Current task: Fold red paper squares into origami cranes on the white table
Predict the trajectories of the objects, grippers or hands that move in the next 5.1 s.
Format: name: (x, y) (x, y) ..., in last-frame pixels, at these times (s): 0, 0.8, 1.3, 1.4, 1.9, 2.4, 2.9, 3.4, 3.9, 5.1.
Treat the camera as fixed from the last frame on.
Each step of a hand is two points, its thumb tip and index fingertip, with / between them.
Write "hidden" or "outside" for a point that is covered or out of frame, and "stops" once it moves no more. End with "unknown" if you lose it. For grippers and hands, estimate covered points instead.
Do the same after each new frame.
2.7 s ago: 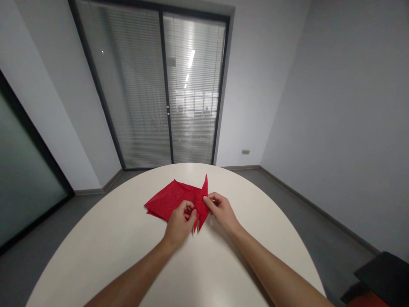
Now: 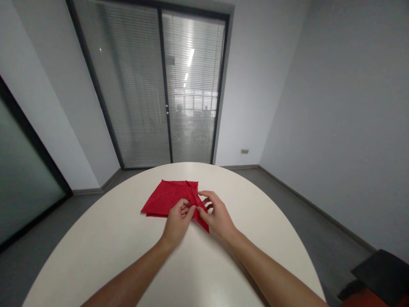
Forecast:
left hand: (196, 206)/(193, 208) (194, 206)/(190, 205) (193, 205)/(191, 206) (193, 205)/(191, 206) (194, 207)/(195, 205) (191, 207)/(186, 196) (190, 206)/(186, 196) (190, 205)/(188, 195) (198, 211)/(199, 200) (194, 204)/(194, 205)
right hand: (200, 208)/(197, 195) (205, 198)/(204, 199) (210, 200)/(203, 199) (207, 203)/(200, 199) (199, 207)/(199, 206) (197, 206)/(197, 200) (201, 204)/(205, 208) (207, 197)/(207, 197) (209, 202)/(210, 202) (204, 204)/(200, 200)

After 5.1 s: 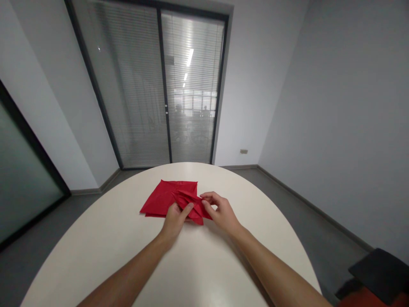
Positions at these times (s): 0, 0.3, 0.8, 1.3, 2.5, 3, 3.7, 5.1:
creased red origami paper sheet: (194, 206) (195, 207) (195, 206) (195, 205) (197, 200) (195, 198) (196, 201) (191, 199)
left hand: (194, 203)/(194, 203) (195, 204)/(194, 208) (196, 205)/(195, 204) (196, 205)/(192, 211) (188, 209)/(193, 206) (191, 206)/(190, 218) (189, 207)/(196, 202) (191, 208)/(191, 208)
right hand: (204, 202)/(200, 199) (207, 198)/(204, 198) (201, 207)/(200, 197) (210, 196)/(207, 197) (205, 207)/(198, 200) (208, 201)/(203, 200) (204, 205)/(200, 202) (209, 199)/(204, 197)

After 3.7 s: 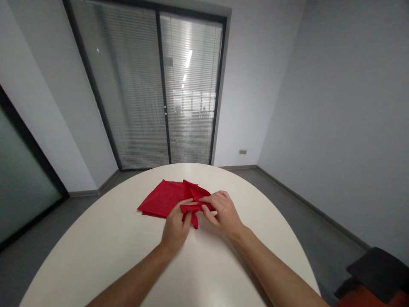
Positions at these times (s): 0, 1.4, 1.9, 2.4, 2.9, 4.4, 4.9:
creased red origami paper sheet: (196, 202) (192, 200) (194, 208) (200, 206) (203, 207) (193, 203) (188, 198)
left hand: (190, 208)/(196, 203) (191, 209)/(191, 209) (193, 212)/(195, 209) (195, 211)/(192, 214) (192, 209)/(190, 222) (182, 200)/(180, 206) (169, 186)/(171, 190)
right hand: (205, 206)/(201, 203) (209, 200)/(204, 199) (212, 199)/(207, 197) (214, 197)/(209, 194) (215, 195)/(211, 194) (215, 194)/(211, 193) (219, 188)/(213, 187)

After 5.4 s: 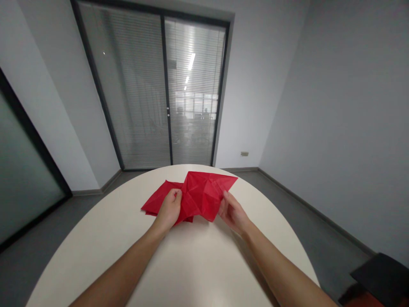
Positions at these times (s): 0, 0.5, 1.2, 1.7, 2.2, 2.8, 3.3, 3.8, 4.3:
creased red origami paper sheet: (201, 195) (202, 200) (180, 189) (170, 202) (171, 212) (185, 208) (195, 199) (191, 207) (182, 209)
stack of red paper squares: (166, 200) (166, 200) (166, 200) (166, 200) (171, 203) (184, 209) (194, 200) (191, 207) (183, 210)
left hand: (182, 189)/(184, 194) (185, 187)/(184, 191) (151, 168)/(159, 169) (145, 180)/(149, 184) (165, 196)/(162, 194) (173, 198)/(174, 196) (183, 194)/(181, 189) (176, 193)/(175, 194) (162, 191)/(163, 197)
right hand: (222, 190)/(213, 187) (219, 188)/(216, 187) (204, 203)/(194, 192) (186, 215)/(186, 197) (186, 219)/(185, 206) (201, 205)/(207, 192) (210, 194)/(211, 186) (208, 194)/(205, 191) (205, 197)/(199, 197)

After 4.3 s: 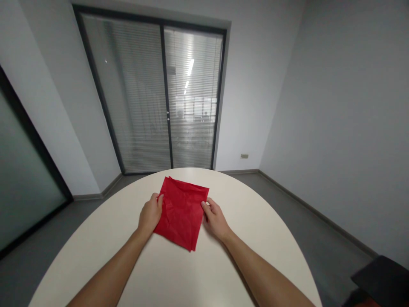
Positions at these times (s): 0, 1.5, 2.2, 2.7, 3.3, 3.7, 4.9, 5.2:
creased red origami paper sheet: (181, 213) (115, 219) (115, 219) (115, 219) (118, 218) (123, 216) (191, 219) (191, 219)
stack of red paper squares: (181, 214) (116, 220) stops
left hand: (161, 196)/(162, 201) (178, 210)/(175, 201) (178, 210)/(175, 201) (167, 205)/(160, 193) (162, 206)/(156, 204) (164, 204)/(161, 197) (186, 215)/(187, 206) (188, 217)/(185, 205)
right hand: (203, 201)/(198, 201) (197, 210)/(201, 201) stops

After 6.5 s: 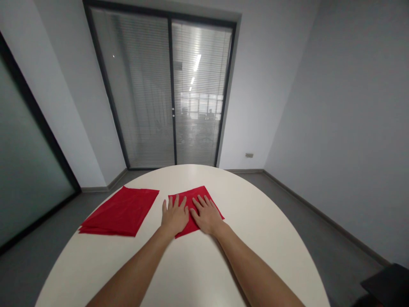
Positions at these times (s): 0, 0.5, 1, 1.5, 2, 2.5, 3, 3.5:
creased red origami paper sheet: (193, 210) (193, 210) (194, 209) (198, 206) (197, 205) (198, 205) (196, 202) (200, 200)
left hand: (186, 207)/(184, 197) (186, 205)/(184, 194) (191, 211)/(189, 199) (195, 218)/(198, 203) (198, 224)/(199, 209) (198, 224)/(201, 211) (197, 217)/(199, 211) (193, 215)/(197, 212)
right hand: (190, 209)/(193, 199) (192, 211)/(198, 197) (196, 209)/(201, 197) (199, 208)/(208, 197) (204, 212)/(205, 202) (203, 217)/(208, 201) (204, 223)/(203, 207) (213, 211)/(209, 212)

